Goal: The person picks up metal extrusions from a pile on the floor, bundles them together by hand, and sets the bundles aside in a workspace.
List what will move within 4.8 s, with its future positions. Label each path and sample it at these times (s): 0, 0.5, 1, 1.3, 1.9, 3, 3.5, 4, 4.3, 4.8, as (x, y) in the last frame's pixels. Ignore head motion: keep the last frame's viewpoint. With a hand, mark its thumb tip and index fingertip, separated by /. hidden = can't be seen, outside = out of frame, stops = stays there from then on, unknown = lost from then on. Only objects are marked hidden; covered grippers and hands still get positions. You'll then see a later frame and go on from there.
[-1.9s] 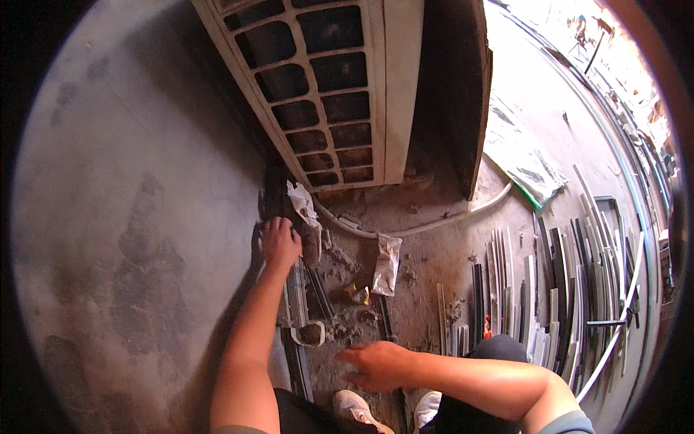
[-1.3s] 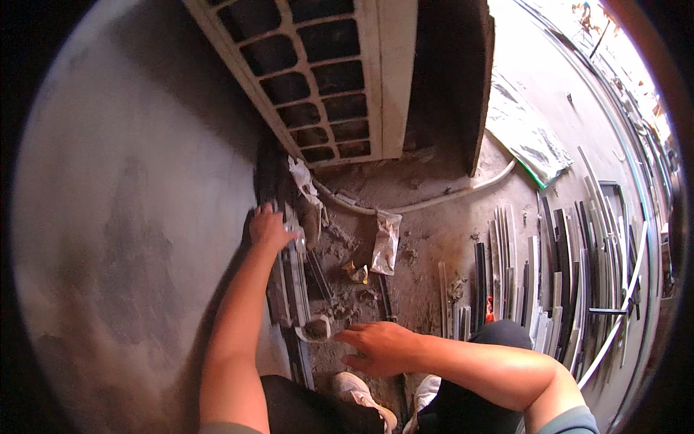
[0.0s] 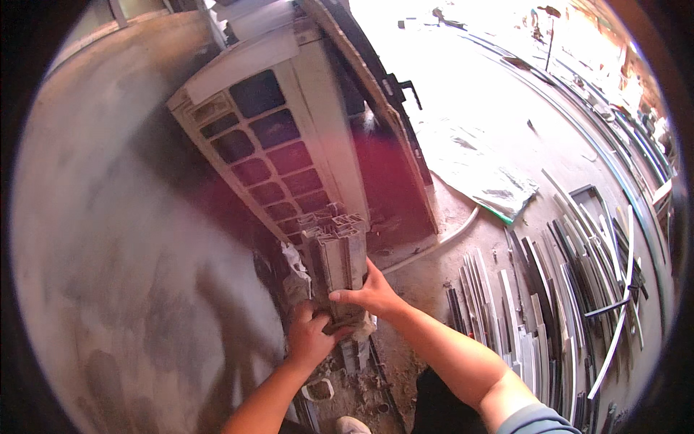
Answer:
bundle of hollow metal extrusions: (340, 271) (303, 297) (289, 318) (292, 320) (310, 321) (356, 304) (362, 315) (366, 297) (363, 290) (377, 275)
left hand: (349, 330)/(333, 316) (332, 332)/(284, 281) (340, 358)/(302, 288) (342, 356)/(305, 301) (360, 355)/(320, 297) (385, 333)/(352, 281) (387, 346)/(354, 291) (383, 329)/(355, 280) (375, 322)/(345, 276) (387, 307)/(359, 261)
right hand: (333, 295)/(343, 257) (336, 324)/(341, 277) (347, 355)/(343, 296) (346, 357)/(339, 301) (363, 355)/(355, 289) (386, 337)/(379, 276) (387, 346)/(380, 280) (384, 332)/(378, 285) (386, 325)/(382, 282) (390, 311)/(387, 272)

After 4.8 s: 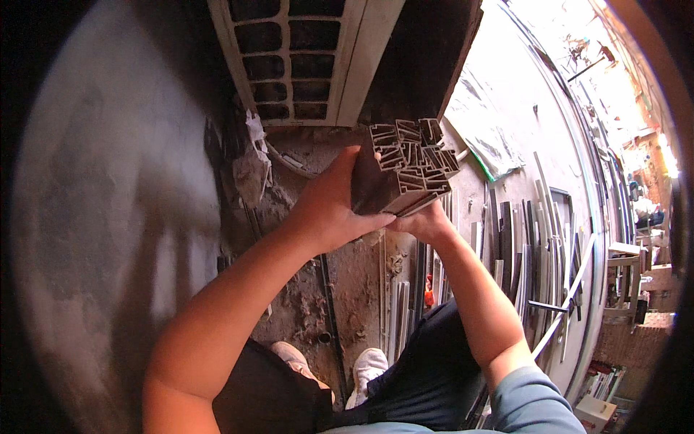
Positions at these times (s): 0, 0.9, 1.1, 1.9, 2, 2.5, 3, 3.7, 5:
pair of long brown metal strips: (223, 266) (223, 266) (223, 266) (223, 266) (239, 263) (242, 277) (230, 282) (229, 205) hidden
left hand: (387, 222)/(366, 149) (255, 187)/(244, 175) (249, 190)/(237, 180) (236, 276)/(230, 272) (234, 278)/(225, 273) (215, 204)/(202, 193) (177, 116)/(168, 115) (223, 171)/(226, 177) (182, 155)/(214, 135)
right hand: (378, 227)/(385, 176) (407, 227)/(410, 191) (433, 224)/(427, 168) (518, 292)/(574, 200) (518, 294)/(571, 198) (423, 320)/(436, 251) (273, 306)/(272, 266) (291, 263)/(276, 251) (329, 369)/(335, 262)

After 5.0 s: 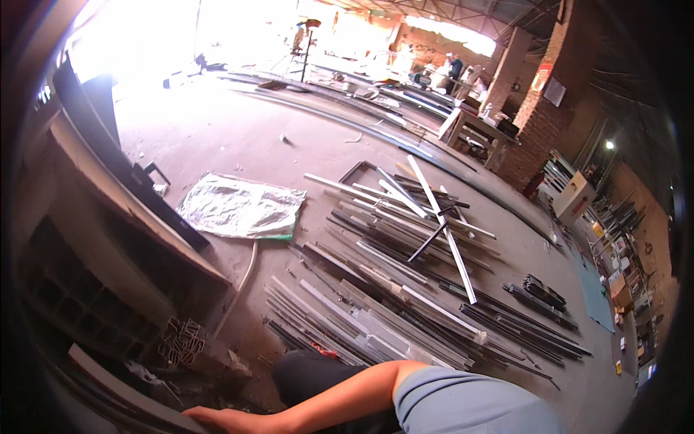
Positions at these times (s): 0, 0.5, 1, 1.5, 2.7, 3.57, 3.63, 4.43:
pair of long brown metal strips: (130, 396) (386, 182) hidden hidden hidden hidden hidden hidden
dusty gray metal profile: hidden hidden hidden hidden (175, 419) (235, 387) (242, 386) (388, 196)
crumpled dusty white wrapper: (152, 380) (152, 380) (152, 380) (152, 380) (140, 377) (160, 367) stops
left hand: (120, 419)/(121, 399) (113, 420)/(119, 403) (112, 411)/(118, 410) (139, 413)/(139, 413) (172, 412)/(182, 413) (180, 406)/(201, 421) (180, 405)/(198, 420) (181, 415)/(186, 421)
right hand: outside/(182, 418) (404, 230)/(411, 208) (341, 326)/(335, 313) outside (207, 418)/(190, 410) (250, 397)/(233, 384) (262, 388)/(250, 378) (449, 188)/(442, 194)

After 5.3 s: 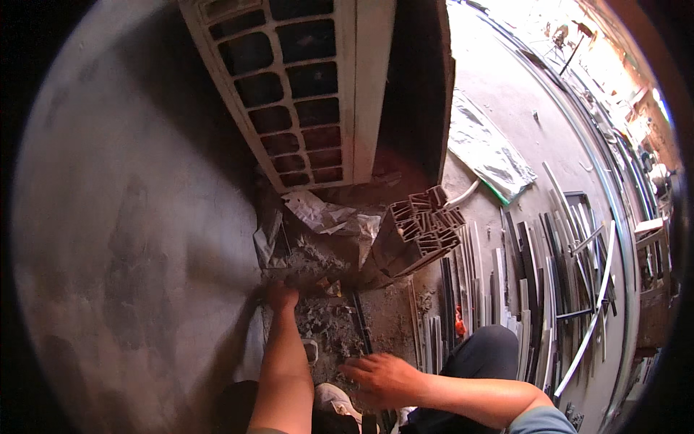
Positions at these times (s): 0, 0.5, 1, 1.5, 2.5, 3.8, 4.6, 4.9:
bunch of dark narrow metal strips: hidden (274, 239) (245, 230) (238, 232) (263, 286) (531, 232) (595, 268) (595, 268)
left hand: (289, 283)/(279, 283) (287, 252)/(277, 253) (247, 249)/(240, 249) (245, 243)/(235, 246) (186, 263)/(197, 271) (205, 222)/(228, 226) (286, 228)/(297, 216) (362, 259)/(338, 209)
right hand: (357, 396)/(346, 368) (371, 409)/(369, 395) (324, 377)/(312, 355) (334, 386)/(325, 363) (337, 322)/(345, 288) (570, 288)/(574, 284) (429, 277)/(438, 215) (411, 274)/(417, 211)

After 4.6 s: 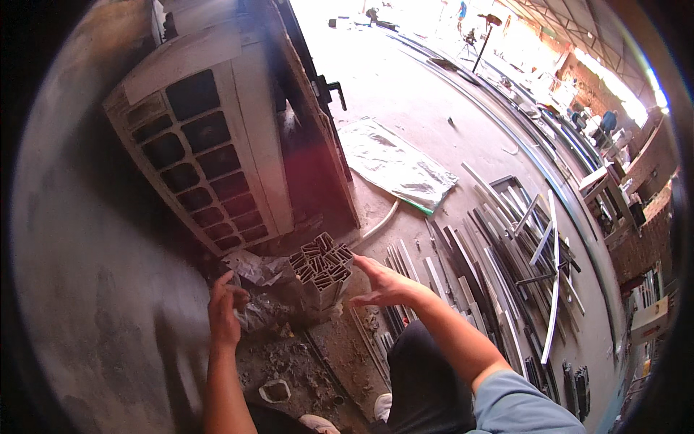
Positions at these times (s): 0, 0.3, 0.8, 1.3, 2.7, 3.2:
bundle of hollow metal extrusions: (321, 273) (319, 275) (313, 268) (297, 242) (284, 223) (284, 223)
left hand: (226, 287)/(235, 275) (288, 301)/(264, 264) (327, 294)/(298, 259) (312, 266)/(277, 225) (249, 311)/(241, 303) (281, 373)/(315, 369)
right hand: (354, 303)/(351, 249) (339, 304)/(334, 250) (324, 304)/(318, 263) (304, 276)/(303, 236) (338, 228)/(343, 223) (319, 393)/(316, 368)

